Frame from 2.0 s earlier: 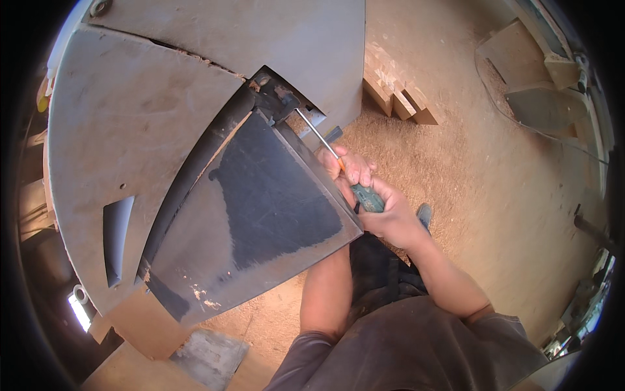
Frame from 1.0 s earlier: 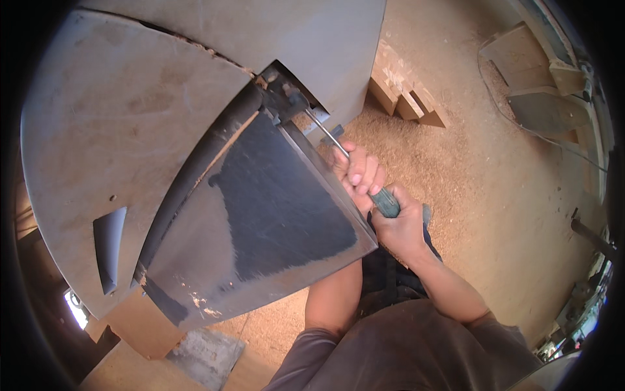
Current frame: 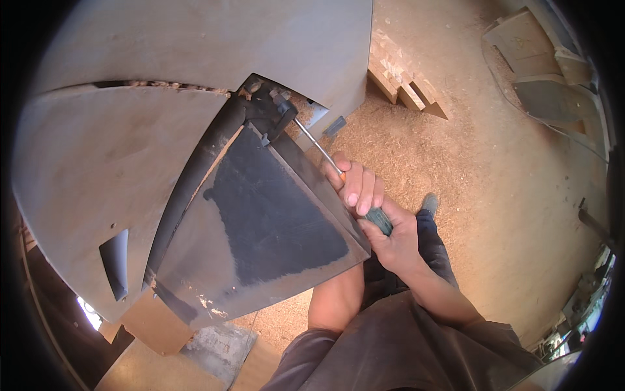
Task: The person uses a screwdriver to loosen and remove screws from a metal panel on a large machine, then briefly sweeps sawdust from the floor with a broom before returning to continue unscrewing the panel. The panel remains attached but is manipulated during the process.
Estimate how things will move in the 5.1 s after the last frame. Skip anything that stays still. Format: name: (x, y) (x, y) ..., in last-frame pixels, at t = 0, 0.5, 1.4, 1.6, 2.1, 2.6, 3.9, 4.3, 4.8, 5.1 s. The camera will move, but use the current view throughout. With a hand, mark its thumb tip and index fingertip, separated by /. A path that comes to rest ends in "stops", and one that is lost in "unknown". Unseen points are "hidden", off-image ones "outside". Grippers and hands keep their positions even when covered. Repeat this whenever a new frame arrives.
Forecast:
green and orange screwdriver: (345, 178) (345, 177) (347, 181) (356, 175) (363, 171) (346, 105) (327, 91) (329, 98) (365, 192) (352, 182)
black clamping lever handle: (280, 124) (280, 124) (280, 124) (280, 124) (280, 124) (287, 126) (278, 113) (283, 114) (277, 106) (282, 104)
left hand: (327, 171)/(343, 165) (326, 167)/(345, 164) (332, 174)/(350, 170) (336, 171)/(354, 162) (343, 224)/(340, 215) (267, 148)/(262, 137) (269, 129)/(269, 124) (276, 126)/(276, 119) (257, 114)/(238, 110) (256, 110)/(247, 104)
right hand: (361, 223)/(362, 208) (380, 210)/(358, 212) (374, 213)/(360, 207) (367, 209)/(367, 196) (385, 200)/(378, 190) (322, 145)/(324, 121) (292, 110)/(292, 103) (294, 116)/(296, 111) (375, 229)/(377, 192) (368, 222)/(360, 184)

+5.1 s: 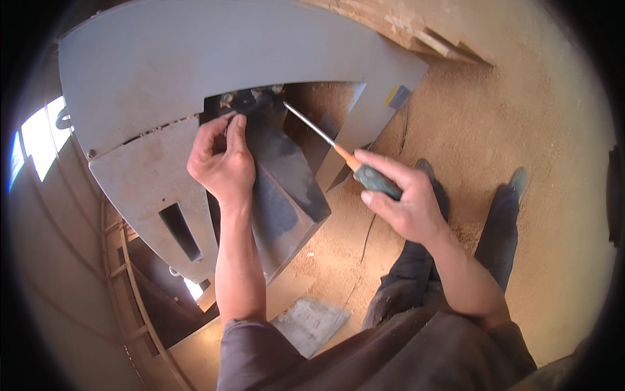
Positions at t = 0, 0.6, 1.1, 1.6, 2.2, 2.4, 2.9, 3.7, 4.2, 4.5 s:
green and orange screwdriver: (347, 156) (335, 157) (330, 159) (333, 163) (333, 153) (346, 154) (340, 155) (359, 145) (346, 151) (338, 155)
left hand: (239, 118)/(232, 115) (237, 122)/(223, 123) (240, 122)/(226, 123) (246, 124)/(239, 134) (249, 123)/(243, 128) (255, 123)/(244, 133) (255, 126)/(242, 138) (254, 122)/(241, 132) stops
right hand: (369, 198)/(361, 158) (367, 180)/(348, 158) (362, 168)/(333, 175) (350, 178)/(344, 167) (367, 159)/(349, 161) (372, 171)/(357, 160) (367, 167)/(352, 177) (373, 175)/(383, 164) (379, 164)/(367, 177) (371, 171)/(365, 166)

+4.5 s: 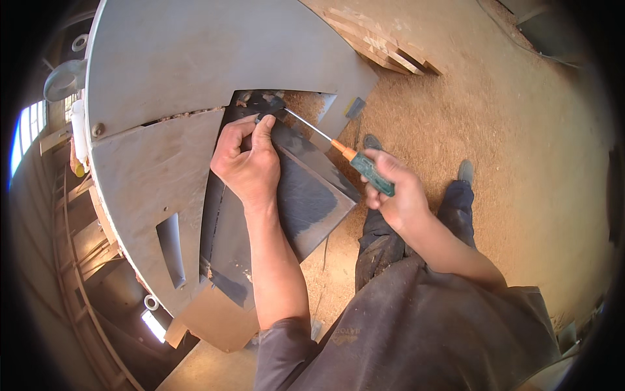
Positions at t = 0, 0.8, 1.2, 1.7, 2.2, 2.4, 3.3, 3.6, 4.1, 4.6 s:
left hand: (267, 118)/(258, 129) (388, 225)/(386, 225) (328, 141)/(338, 131) (332, 141)/(336, 130) (330, 141)/(337, 129) (330, 141)/(336, 129) (326, 137)/(333, 124) (328, 140)/(334, 127) (329, 137)/(331, 125) (329, 135)/(329, 125)
right hand: (374, 160)/(365, 157) (378, 159)/(376, 155) (383, 153)/(381, 156) (390, 167)/(381, 163) (390, 188)/(383, 168) (381, 174)/(380, 159) (381, 180)/(383, 160) (383, 168)/(385, 155) (386, 173)/(383, 164) (389, 181)/(387, 166)

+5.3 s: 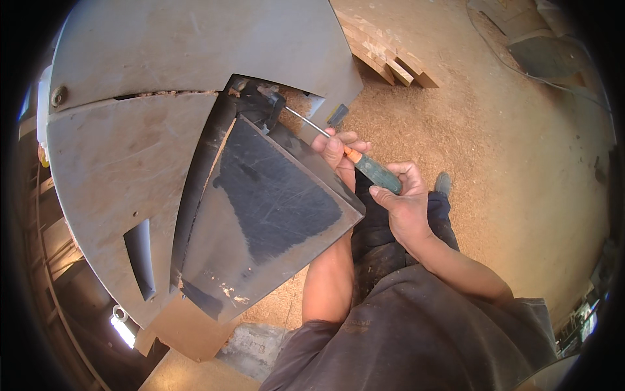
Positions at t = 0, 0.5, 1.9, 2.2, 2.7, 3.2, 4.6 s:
green and orange screwdriver: (350, 152) (345, 156) (362, 179) (382, 204) (389, 276) (347, 292) (270, 291)
black clamping lever handle: (275, 113) (275, 113) (345, 149) (380, 188) (319, 270) (236, 228) (231, 246)
left hand: (330, 141)/(328, 133) (327, 143)/(325, 132) (363, 170)/(369, 169) (385, 193)/(388, 181) (380, 265)/(390, 238) (344, 288)/(348, 266) (242, 279)/(245, 260)
right hand: (373, 184)/(384, 167) (377, 172)/(374, 166) (350, 120)/(324, 119) (390, 146)/(355, 125) (308, 218)/(278, 176) (270, 196)/(256, 190) (266, 195)/(245, 178)

